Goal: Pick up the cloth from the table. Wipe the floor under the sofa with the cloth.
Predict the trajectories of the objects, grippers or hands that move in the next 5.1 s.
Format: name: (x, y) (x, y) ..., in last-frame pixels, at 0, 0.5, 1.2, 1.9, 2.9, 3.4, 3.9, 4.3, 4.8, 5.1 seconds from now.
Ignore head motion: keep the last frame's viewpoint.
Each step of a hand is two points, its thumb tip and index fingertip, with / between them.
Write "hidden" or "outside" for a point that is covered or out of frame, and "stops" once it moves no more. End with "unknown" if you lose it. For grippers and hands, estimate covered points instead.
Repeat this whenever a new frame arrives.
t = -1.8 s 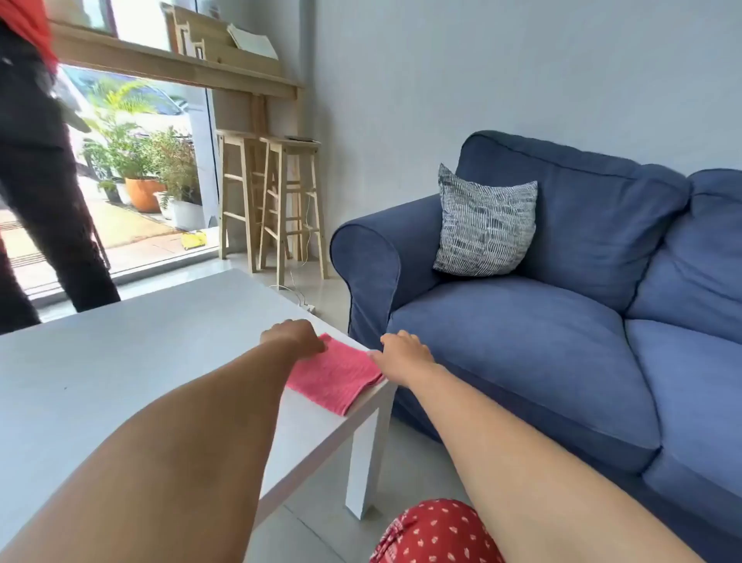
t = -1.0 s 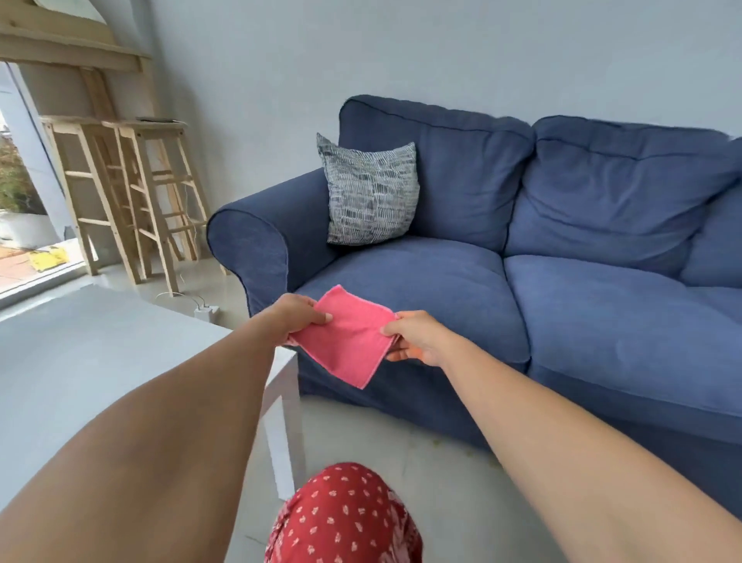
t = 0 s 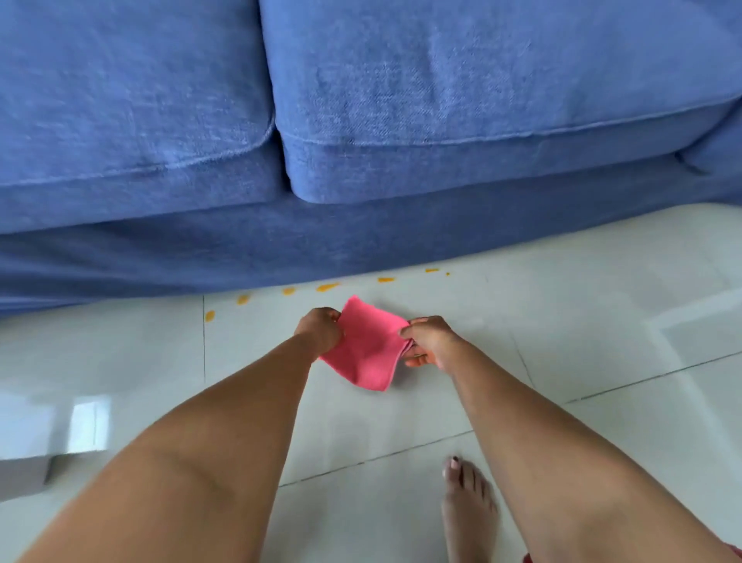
pink cloth: (368, 344) (369, 339) (446, 275) (387, 296) (397, 283) (395, 290) (369, 292) (266, 302) (251, 291) (280, 307)
left hand: (337, 331)/(348, 325) (319, 335)/(315, 315) (332, 327)/(313, 302) (325, 326)/(313, 302) (289, 333)/(277, 306) (291, 332)/(278, 307) (204, 345)/(180, 323) (188, 351)/(168, 330) stops
right hand: (402, 338)/(401, 337) (332, 366)/(335, 332) (416, 261)/(427, 250) (364, 310)/(365, 286) (367, 283)/(372, 269) (371, 296)/(374, 274) (350, 305)/(346, 284) (240, 320)/(238, 298) (220, 309)/(221, 290) (265, 332)/(252, 312)

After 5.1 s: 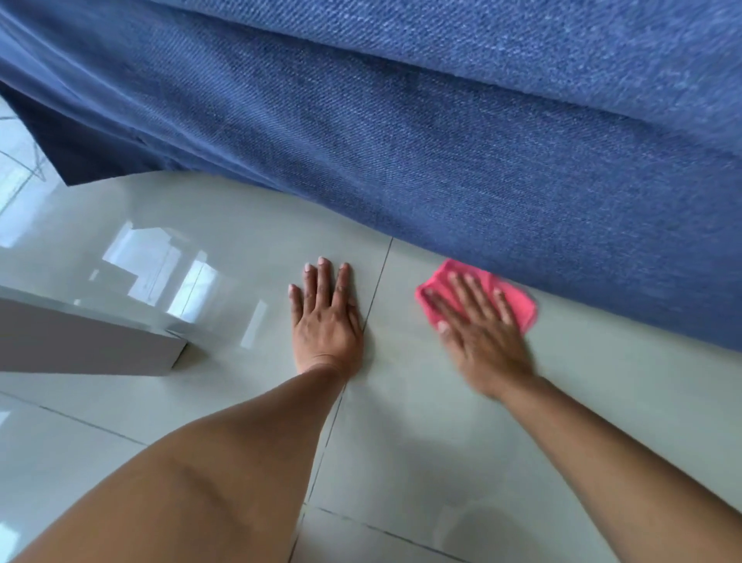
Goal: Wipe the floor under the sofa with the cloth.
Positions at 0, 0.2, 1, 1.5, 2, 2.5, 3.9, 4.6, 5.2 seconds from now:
pink cloth: (477, 303) (469, 267) (435, 355) (509, 319) (598, 339) (735, 405) (656, 359) (539, 323) (478, 296)
left hand: (347, 299)/(339, 264) (347, 298)/(340, 263) (343, 305)/(340, 265) (440, 318)/(442, 281) (437, 321)/(441, 282) (568, 351)/(564, 306) (473, 323)/(464, 283) (431, 311)/(429, 269) (362, 299)/(352, 264)
right hand: (447, 325)/(437, 290) (426, 262)/(433, 241) (407, 394)/(393, 352) (470, 337)/(473, 300) (551, 325)/(564, 295) (683, 386)/(708, 357) (611, 334)/(630, 312) (495, 328)/(504, 294) (434, 299)/(448, 267)

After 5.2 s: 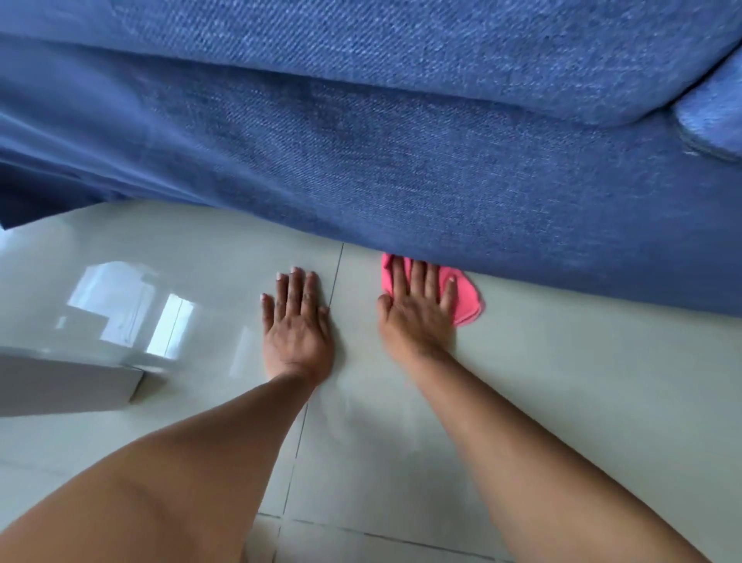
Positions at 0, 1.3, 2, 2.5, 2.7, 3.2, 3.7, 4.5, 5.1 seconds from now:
pink cloth: (430, 288) (378, 313) (422, 347) (516, 322) (593, 382) (574, 361) (739, 351) (646, 366) (444, 279)
left hand: (317, 306)/(305, 273) (312, 309)/(303, 270) (308, 313)/(303, 266) (440, 318)/(443, 278) (459, 324)/(463, 287) (510, 329)/(507, 293) (510, 331)/(507, 292) (368, 324)/(352, 290) (362, 324)/(350, 290)
right hand: (387, 296)/(400, 264) (350, 356)/(336, 315) (399, 393)/(383, 348) (480, 339)/(482, 299) (560, 418)/(547, 370) (541, 397)/(532, 352) (687, 322)/(711, 307) (603, 384)/(606, 339) (400, 286)/(406, 259)

